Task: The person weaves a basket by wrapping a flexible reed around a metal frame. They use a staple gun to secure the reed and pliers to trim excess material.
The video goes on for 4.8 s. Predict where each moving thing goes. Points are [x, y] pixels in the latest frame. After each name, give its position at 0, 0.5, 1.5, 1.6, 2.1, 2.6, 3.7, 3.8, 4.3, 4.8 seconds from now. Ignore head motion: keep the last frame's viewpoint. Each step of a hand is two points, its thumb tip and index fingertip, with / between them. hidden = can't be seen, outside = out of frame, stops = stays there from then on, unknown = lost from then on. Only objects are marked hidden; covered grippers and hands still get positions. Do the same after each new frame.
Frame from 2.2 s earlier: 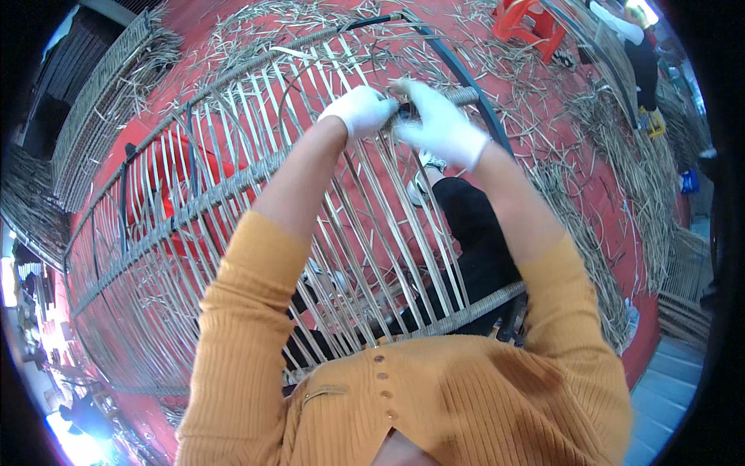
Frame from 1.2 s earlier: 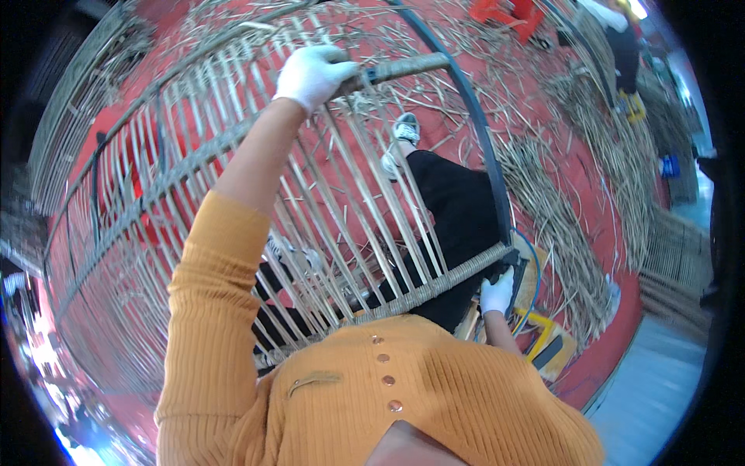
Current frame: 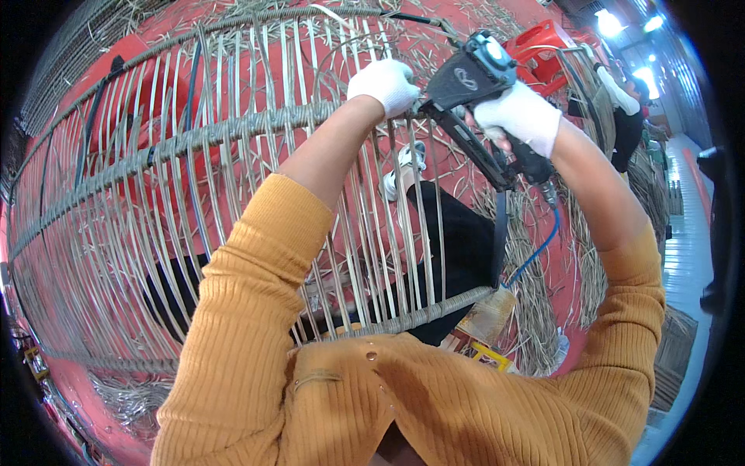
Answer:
black pneumatic staple gun: [483, 99] [537, 316] [469, 336] stops
metal basket frame with woven reeds: [239, 134] [233, 132] [288, 108] [274, 111] [325, 98] [322, 113] [338, 108] stops
long flexible reed strand: hidden hidden hidden hidden [418, 72] [405, 68] [403, 81] [411, 83] [408, 80] [408, 86]
left hand: [417, 89]/[406, 84] [426, 111]/[418, 111] [422, 102]/[418, 103] [402, 75]/[407, 67] [424, 25]/[411, 18] [418, 21]/[411, 19] [416, 30]/[419, 21] [420, 30]/[420, 22] [421, 30]/[414, 25] [425, 24]/[412, 25]
right hand: [475, 116]/[476, 123] [531, 318]/[531, 313] [495, 192]/[525, 178] [492, 196]/[523, 180] [415, 131]/[412, 129] [411, 31]/[412, 26] [397, 83]/[397, 82] [387, 130]/[388, 127] [419, 47]/[415, 43] [427, 39]/[429, 34]

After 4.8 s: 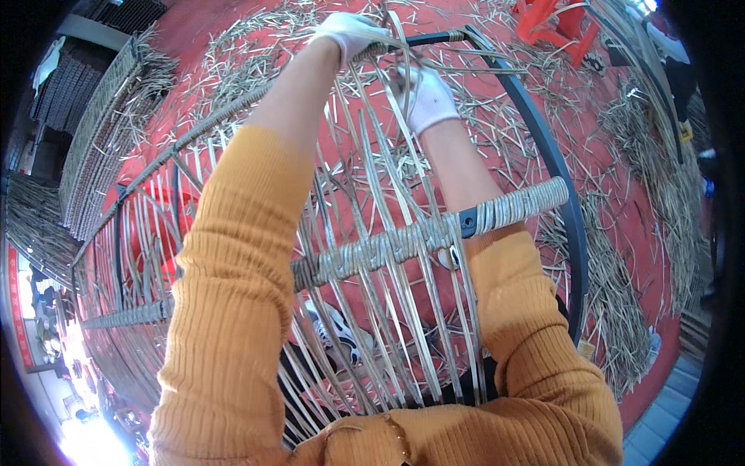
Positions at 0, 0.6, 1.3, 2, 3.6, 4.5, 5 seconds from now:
metal basket frame with woven reeds: [289, 276] [279, 278] [281, 413] [281, 413] [290, 228] [328, 282] [303, 336]
long flexible reed strand: [407, 134] [441, 223] [467, 303] [485, 306] [489, 283] [491, 331] [480, 351]
left hand: [390, 40]/[378, 46] [396, 98]/[388, 86] [478, 374]/[478, 364] [493, 179]/[502, 164] [365, 43]/[369, 33] [467, 166]/[435, 167] [478, 189]/[443, 178]
right hand: [401, 61]/[403, 50] [444, 238]/[446, 235] [503, 399]/[507, 376] [499, 392]/[493, 385] [507, 401]/[507, 414] [506, 397]/[505, 407] [487, 408]/[483, 416]

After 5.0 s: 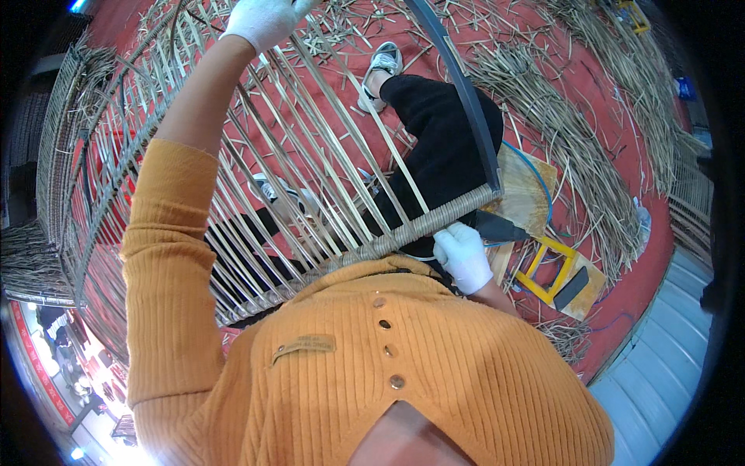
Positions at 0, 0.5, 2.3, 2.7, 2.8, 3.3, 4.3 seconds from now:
black pneumatic staple gun: [498, 228] [498, 228] [498, 228] [498, 228] [498, 228] [498, 228] outside
long flexible reed strand: [402, 163] [401, 161] [374, 100] [390, 133] [394, 138] [388, 146] [377, 92]
left hand: outside/[294, 7] outside/[297, 7] outside/[317, 15] [327, 7]/[315, 11] [326, 1]/[311, 12] outside/[312, 7] outside
right hand: [435, 234]/[434, 246] [435, 233]/[429, 241] [338, 29]/[347, 31] outside outside [481, 254]/[480, 253] [449, 7]/[459, 12]

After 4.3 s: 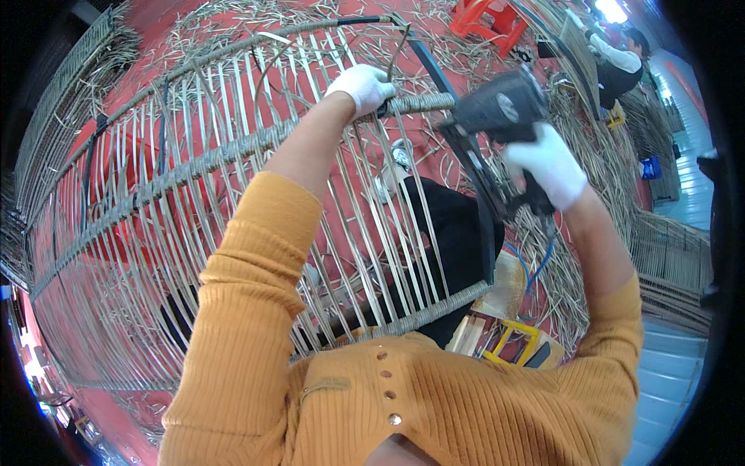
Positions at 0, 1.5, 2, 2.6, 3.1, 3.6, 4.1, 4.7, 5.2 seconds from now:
black pneumatic staple gun: [501, 130] [493, 291] hidden hidden hidden hidden hidden hidden hidden
metal basket frame with woven reeds: [239, 149] [239, 149] [197, 175] [246, 161] [255, 149] stops
long flexible reed strand: [421, 198] [417, 183] [406, 139] stops
left hand: [394, 88]/[388, 91] [396, 110]/[386, 99] [379, 104]/[380, 104] [340, 27]/[341, 21] [345, 28]/[343, 26] [348, 21]/[342, 19] [338, 14]/[331, 17] [341, 22]/[338, 24] [350, 15]/[342, 18]
right hand: [508, 159]/[511, 161] [511, 267]/[525, 255] [344, 51]/[342, 47] outside [362, 70]/[357, 70] [359, 34]/[347, 38] [346, 57]/[347, 60] [357, 49]/[356, 46] [361, 32]/[355, 29]

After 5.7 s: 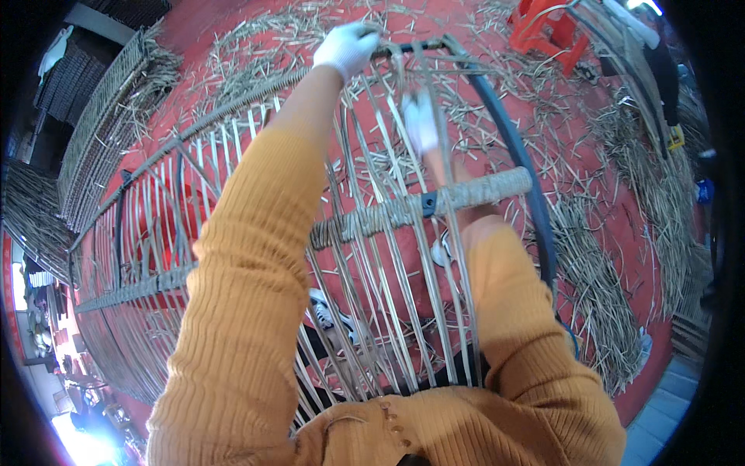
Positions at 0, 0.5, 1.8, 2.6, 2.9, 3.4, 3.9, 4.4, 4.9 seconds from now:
black pneumatic staple gun: hidden [539, 425] [539, 425] [539, 425] [539, 425] [539, 425] [539, 425] [539, 425] [544, 360]
metal basket frame with woven reeds: [274, 245] [274, 245] [297, 233] [269, 245] stops
long flexible reed strand: [459, 239] [463, 259] [462, 314] [473, 256] [474, 255] [472, 253] [474, 264] [467, 278] [474, 259]
left hand: [378, 33]/[376, 30] [480, 328]/[479, 322] [457, 180]/[456, 155] [449, 171]/[443, 162] [450, 174]/[443, 164] [448, 176]/[440, 167] [469, 175]/[456, 172] [474, 188]/[452, 175] [472, 157]/[462, 144]
right hand: [407, 100]/[405, 105] [481, 346]/[481, 340] [480, 393]/[475, 400] [466, 110]/[466, 127] [450, 107]/[450, 118] [449, 110]/[447, 119] [496, 171]/[483, 181] [537, 166]/[512, 165] [524, 369]/[552, 353]

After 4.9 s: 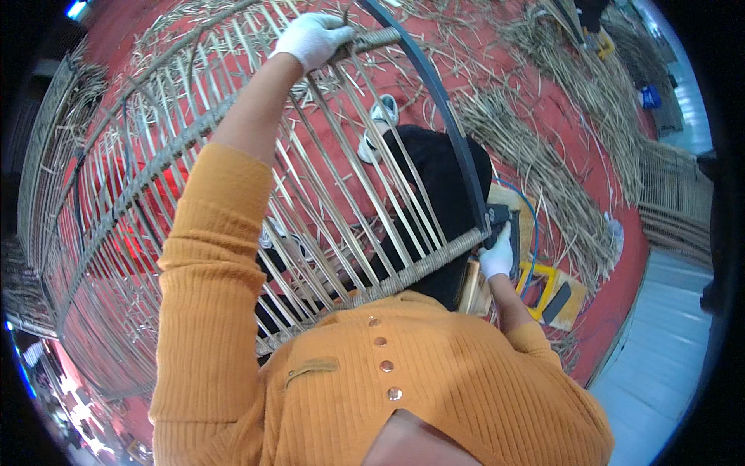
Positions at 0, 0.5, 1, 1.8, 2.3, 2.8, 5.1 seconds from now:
black pneumatic staple gun: [502, 227] [460, 24] [357, 6] [533, 230] [486, 260] hidden hidden
metal basket frame with woven reeds: [204, 126] [204, 126] [204, 126] [204, 126] [169, 156] [212, 154] [216, 176]
long flexible reed strand: [402, 151] [413, 137] [426, 143] [406, 141] [394, 134] stops
left hand: [352, 34]/[346, 32] [354, 32]/[352, 35] [358, 34]/[354, 35] [348, 40]/[344, 39] [326, 53]/[335, 46] outside outside
right hand: [486, 244]/[509, 223] [492, 57]/[496, 62] [416, 26]/[426, 32] [527, 237]/[528, 219] [448, 141]/[437, 135] [323, 73]/[321, 72] [290, 2]/[290, 1]

